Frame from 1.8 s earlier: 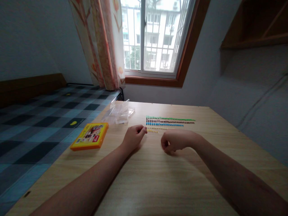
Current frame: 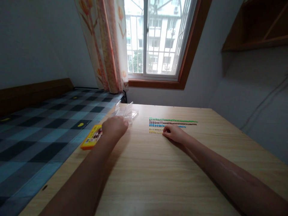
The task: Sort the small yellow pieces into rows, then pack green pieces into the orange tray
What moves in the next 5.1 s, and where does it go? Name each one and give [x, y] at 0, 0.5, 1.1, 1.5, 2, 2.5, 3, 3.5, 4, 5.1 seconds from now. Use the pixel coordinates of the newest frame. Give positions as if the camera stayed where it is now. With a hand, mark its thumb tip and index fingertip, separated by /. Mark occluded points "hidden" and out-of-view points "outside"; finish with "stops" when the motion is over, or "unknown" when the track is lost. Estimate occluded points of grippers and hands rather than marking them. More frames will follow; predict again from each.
orange hinged plastic case: [92, 137] [103, 137] [129, 149] [157, 153] [162, 165] [168, 174] [175, 160] [176, 162] [176, 164] [169, 165]
left hand: [127, 121]/[122, 125] [112, 132]/[102, 132] [138, 147]/[127, 150] [150, 141]/[149, 142] [153, 157]/[153, 151] [159, 165]/[152, 157] [159, 172]/[167, 150] [158, 173]/[166, 145] [161, 153]/[165, 152] [151, 141]/[153, 137]
right hand: [164, 134]/[164, 135] [169, 144]/[172, 146] [169, 150]/[169, 153] [167, 161]/[162, 152] [170, 195]/[162, 171] [182, 197]/[163, 179] [183, 169]/[169, 158] [182, 160]/[172, 154] [179, 155]/[175, 147] [175, 144]/[172, 145]

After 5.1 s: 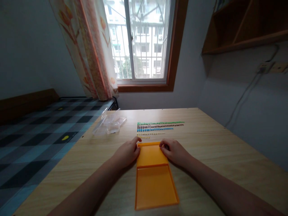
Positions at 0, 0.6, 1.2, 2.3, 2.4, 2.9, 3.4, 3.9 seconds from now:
small green pieces: [139, 123] [139, 123] [136, 123] [135, 129] [136, 134] [144, 167] [145, 172] hidden
left hand: [139, 148]/[141, 143] [132, 131]/[134, 131] [133, 125]/[135, 124] [134, 129]/[134, 129] [135, 134]/[135, 134] [143, 169]/[145, 171] [144, 176]/[143, 178] [146, 179]/[143, 183]
right hand: [163, 148]/[161, 149] [162, 144]/[161, 146] [167, 137]/[163, 136] [169, 138]/[164, 138] [168, 139]/[164, 139] [166, 145]/[161, 146] [162, 159]/[156, 162] [159, 162]/[154, 166]

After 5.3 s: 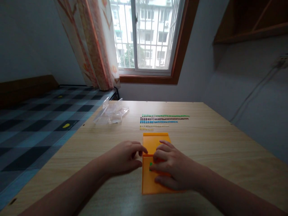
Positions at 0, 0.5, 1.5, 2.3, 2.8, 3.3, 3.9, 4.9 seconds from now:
small green pieces: [151, 164] [146, 161] stops
small green pieces: [144, 115] [144, 115] [144, 115] [144, 115] hidden hidden [145, 109] [151, 166]
left hand: [138, 163]/[147, 157] [142, 164]/[147, 158] [138, 156]/[147, 155] [136, 145]/[145, 145] [138, 147]/[146, 145] [138, 147]/[146, 145] [138, 148]/[146, 147] [137, 155]/[147, 156]
right hand: [156, 182]/[150, 173] [155, 170]/[147, 163] [161, 152]/[154, 152] [140, 111]/[142, 110] unknown

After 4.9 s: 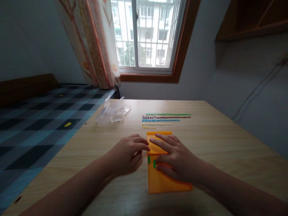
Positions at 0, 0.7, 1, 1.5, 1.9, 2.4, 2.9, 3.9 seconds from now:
small green pieces: [155, 164] [151, 159] stops
left hand: [140, 153]/[151, 154] [143, 156]/[150, 156] [143, 156]/[149, 156] [145, 156]/[150, 157] [144, 156]/[149, 156] [142, 146]/[145, 148] [140, 136]/[139, 144] [139, 135]/[140, 144]
right hand: [157, 167]/[157, 163] [157, 163]/[151, 161] [159, 162]/[154, 162] [158, 164]/[154, 163] [158, 164]/[153, 163] [159, 156]/[156, 157] [155, 111]/[153, 111] [148, 114]/[147, 114]

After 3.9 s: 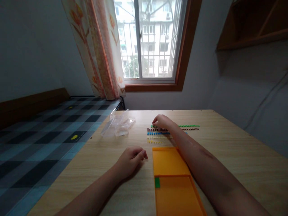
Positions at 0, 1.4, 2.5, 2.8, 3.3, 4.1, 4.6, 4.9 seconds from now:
small green pieces: [153, 126] [152, 126] [174, 184] [169, 186] [168, 189] [162, 180] stops
left hand: [146, 151]/[146, 161] [146, 156]/[147, 163] [149, 158]/[152, 160] [153, 167]/[155, 168] [153, 170]/[155, 170] [153, 172]/[157, 174] [150, 162]/[153, 164] [147, 155]/[149, 157]
right hand: [154, 125]/[153, 125] [152, 128]/[152, 126] [175, 184]/[175, 188] [170, 189]/[172, 192] [174, 190]/[170, 192] [172, 191]/[162, 181] [180, 174]/[172, 172] [180, 155]/[174, 154]

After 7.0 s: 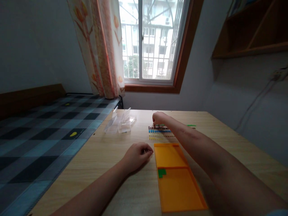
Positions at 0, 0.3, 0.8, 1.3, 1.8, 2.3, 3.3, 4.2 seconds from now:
small green pieces: [154, 125] [159, 125] [173, 175] [173, 176] [171, 175] [168, 171] stops
left hand: [151, 153]/[152, 155] [151, 153]/[153, 155] [151, 155]/[154, 156] [152, 157]/[156, 158] [153, 161]/[158, 161] [154, 166]/[158, 167] [154, 168]/[159, 168] [145, 156]/[148, 158]
right hand: [155, 124]/[155, 123] [161, 126]/[159, 126] [174, 177]/[173, 177] [176, 179]/[174, 180] [175, 178]/[172, 178] [174, 174]/[169, 175] [173, 173]/[168, 175] [172, 138]/[168, 137]

